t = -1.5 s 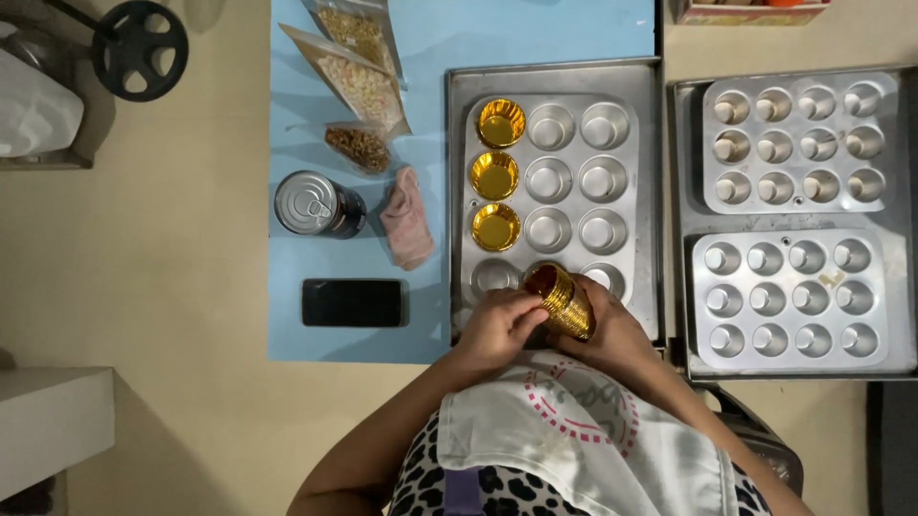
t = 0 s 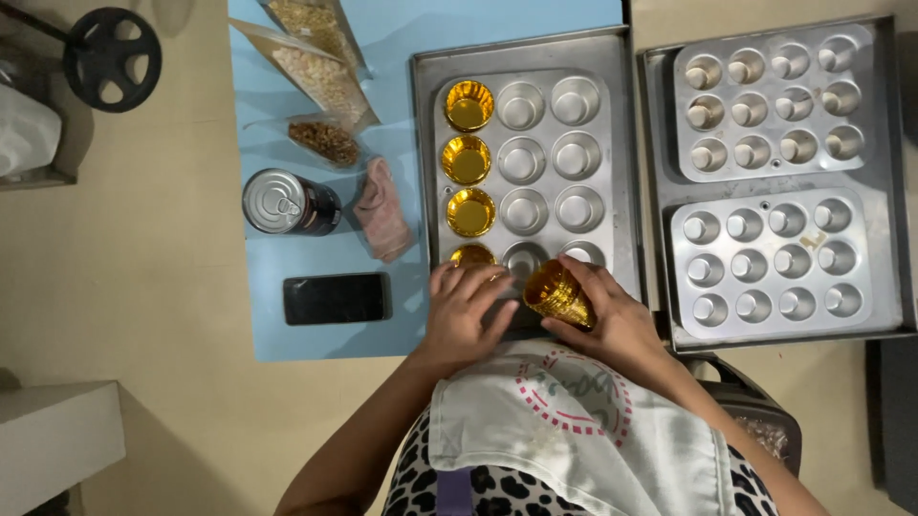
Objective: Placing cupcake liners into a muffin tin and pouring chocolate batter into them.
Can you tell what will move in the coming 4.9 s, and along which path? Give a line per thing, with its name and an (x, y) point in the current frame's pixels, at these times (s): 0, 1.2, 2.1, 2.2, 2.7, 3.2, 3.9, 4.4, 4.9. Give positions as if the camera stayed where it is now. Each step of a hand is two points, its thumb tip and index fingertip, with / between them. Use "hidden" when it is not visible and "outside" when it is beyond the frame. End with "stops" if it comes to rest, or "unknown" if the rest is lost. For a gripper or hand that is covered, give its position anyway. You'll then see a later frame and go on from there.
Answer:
stack of gold foil cupcake liners: (559, 295) (593, 283) (610, 257) (614, 257) (626, 271) (619, 257) (610, 274) (604, 282) (611, 282)
gold foil cupcake liner: (472, 261) (498, 253) stops
gold foil cupcake liner: hidden hidden (605, 227) (615, 201) (576, 95) stops
left hand: (514, 307)/(511, 281) (521, 130)/(525, 125) (606, 261)/(593, 252) (604, 227)/(590, 228) (578, 125)/(575, 123) (612, 264)/(609, 256) (595, 266)/(590, 259) (583, 270)/(580, 267) (534, 200)/(536, 197)
right hand: (545, 326)/(561, 257) (573, 311)/(598, 240) (585, 287)/(617, 217) (594, 288)/(630, 220) (605, 299)/(641, 232) (593, 288)/(625, 216) (585, 306)/(606, 236) (585, 311)/(603, 247) (594, 313)/(615, 249)

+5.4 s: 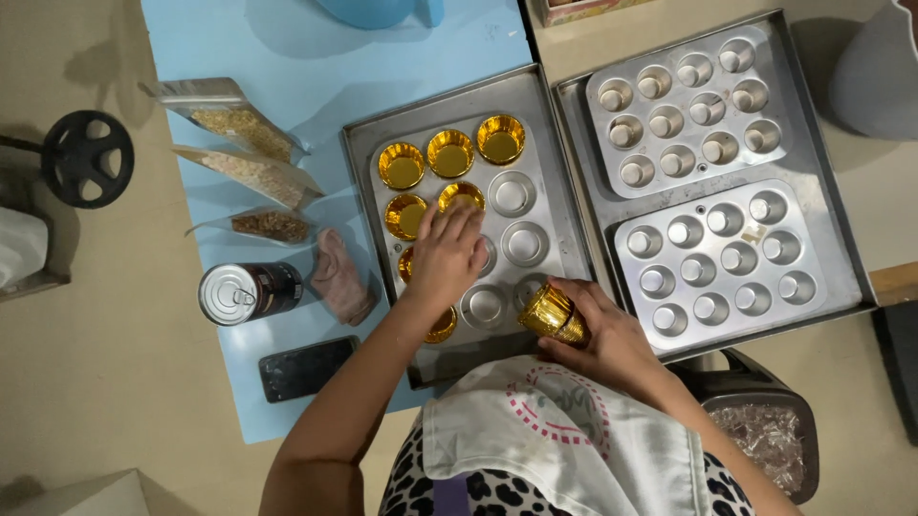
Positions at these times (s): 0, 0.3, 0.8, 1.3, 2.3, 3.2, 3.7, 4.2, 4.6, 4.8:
stack of gold foil cupcake liners: (554, 315) (557, 303) (554, 316) (553, 317) (584, 312) (595, 334) (585, 338) (584, 333) stops
left hand: (484, 237)/(484, 215) (536, 302)/(535, 291) (533, 312)/(536, 306) (534, 317)/(531, 311) (528, 232)/(533, 209) (483, 278)/(479, 271) (571, 352)/(573, 329) (569, 339)/(570, 333) (565, 363)/(574, 345) (570, 361)/(577, 345)
right hand: (541, 348)/(551, 282) (539, 335)/(547, 267) (542, 348)/(551, 280) (535, 344)/(548, 287) (563, 335)/(579, 277) (562, 361)/(577, 292) (556, 376)/(571, 300) (554, 371)/(579, 300) (548, 368)/(571, 301) (551, 370)/(568, 306)

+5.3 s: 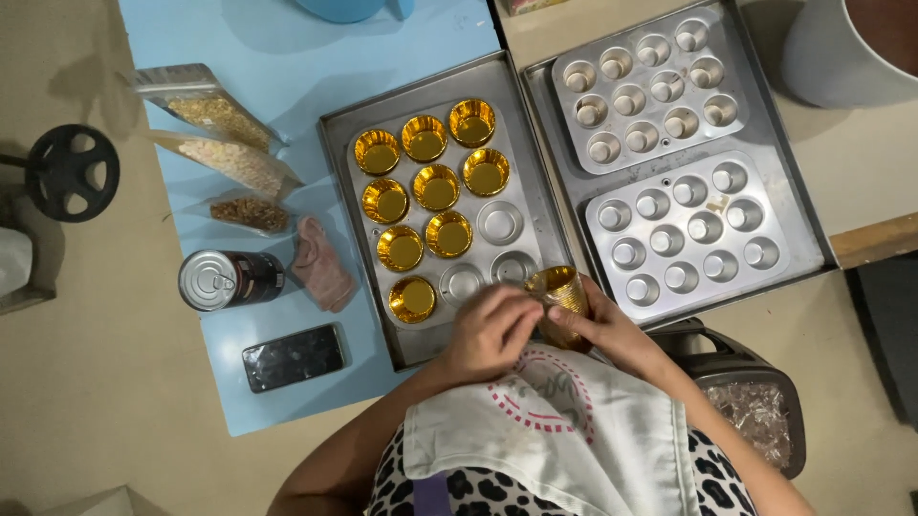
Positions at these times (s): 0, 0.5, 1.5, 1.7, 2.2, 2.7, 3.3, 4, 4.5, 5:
stack of gold foil cupcake liners: (561, 301) (557, 302) (554, 306) (557, 309) (586, 298) (580, 298) (567, 305) (589, 304) (572, 305) (571, 313)
left hand: (540, 315)/(542, 306) (530, 301)/(529, 295) (543, 313)/(541, 310) (544, 314)/(543, 306) (501, 250)/(500, 244) (515, 240)/(516, 220) (556, 314)/(550, 308) (471, 300)/(471, 301) (553, 317)/(556, 303) (566, 329)/(556, 319)
right hand: (539, 312)/(547, 273) (537, 348)/(545, 278) (538, 353)/(545, 268) (548, 350)/(550, 269) (571, 341)/(588, 264) (567, 338)/(589, 265) (554, 351)/(565, 267) (578, 340)/(596, 266) (564, 342)/(574, 264) (560, 355)/(572, 270)

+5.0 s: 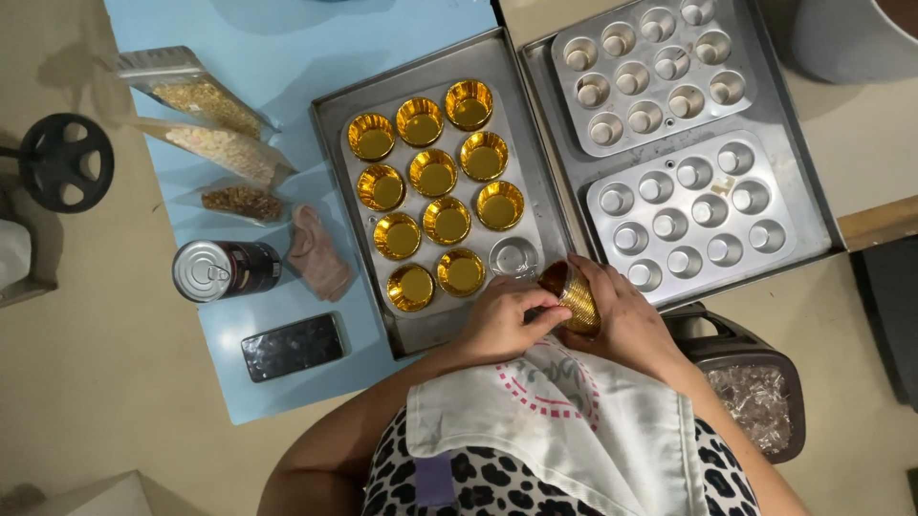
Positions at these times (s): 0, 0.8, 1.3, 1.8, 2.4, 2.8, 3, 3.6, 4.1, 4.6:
stack of gold foil cupcake liners: (572, 298) (563, 296) (623, 282) (600, 287) (566, 299) (562, 278) (556, 282) (482, 284) (149, 226) (187, 218)
gold foil cupcake liner: hidden (537, 285) (516, 260) stops
left hand: (568, 314)/(557, 304) (555, 317)/(530, 307) (522, 290)/(522, 285) (538, 285)/(533, 247) (510, 280)/(518, 276) (518, 270)/(514, 297) (511, 278)/(521, 281) (437, 286)/(452, 287) (117, 250)/(135, 255) (86, 251)/(94, 255)
right hand: (561, 341)/(573, 255) (571, 339)/(573, 258) (599, 313)/(641, 239) (570, 320)/(615, 241) (562, 319)/(552, 258) (533, 314)/(568, 231) (532, 325)/(554, 237) (508, 357)/(502, 236) (501, 327)/(506, 241) (517, 335)/(531, 255)

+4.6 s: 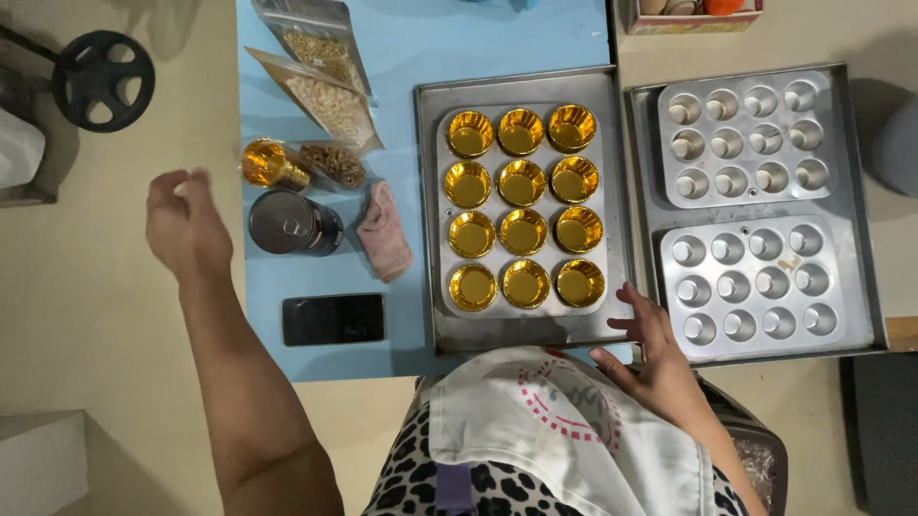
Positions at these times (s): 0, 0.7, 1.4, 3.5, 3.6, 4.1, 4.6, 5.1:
white pitcher of chocolate batter: (898, 143) (898, 143) outside (877, 170) (836, 173) (653, 172) (614, 147) (603, 136)
left hand: (194, 174)/(192, 179) (373, 277)/(361, 235) (409, 308)/(385, 282) (438, 253)/(425, 231) (451, 214)/(432, 190) (487, 152)/(452, 112) stops
right hand: (596, 359)/(627, 285) (618, 355)/(638, 294) outside outside outside (752, 214)/(749, 198) (717, 180)/(722, 186) (704, 158)/(716, 172)

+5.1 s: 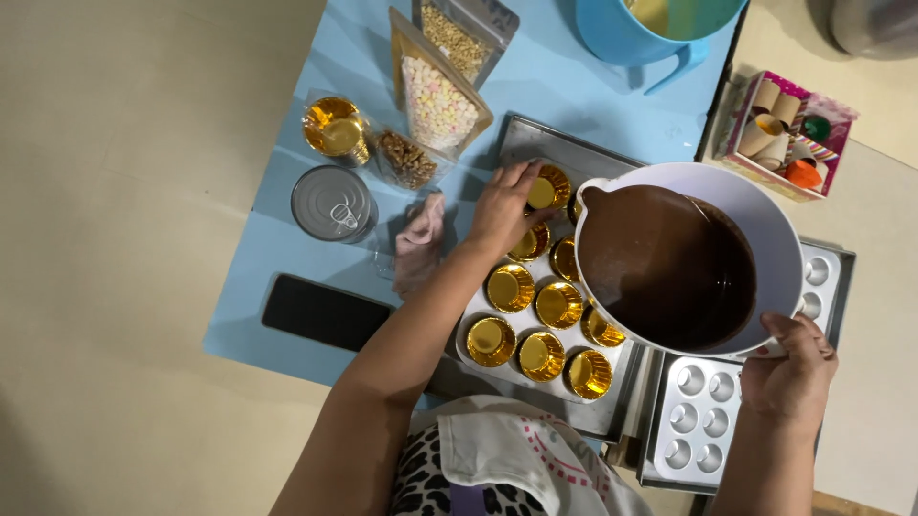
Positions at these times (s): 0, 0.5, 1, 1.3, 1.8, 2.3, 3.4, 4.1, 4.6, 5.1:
white pitcher of chocolate batter: (688, 258) (687, 251) (690, 252) (691, 252) (691, 253) (690, 253) (681, 252) (684, 278) (675, 297) (671, 295)
left hand: (558, 211)/(539, 160) (557, 211)/(537, 159) (557, 212)/(538, 161) (556, 211)/(538, 161) (557, 213)/(536, 162) (556, 212)/(536, 161) (540, 259)/(512, 208) stops
right hand: (774, 323)/(784, 343) (774, 314)/(777, 328) (779, 317)/(780, 319) (778, 317)/(781, 318) (779, 320)/(779, 317) (776, 319)/(776, 320) (755, 318)/(761, 280) (766, 341)/(760, 329) (766, 359)/(773, 357) (764, 355)/(770, 357)

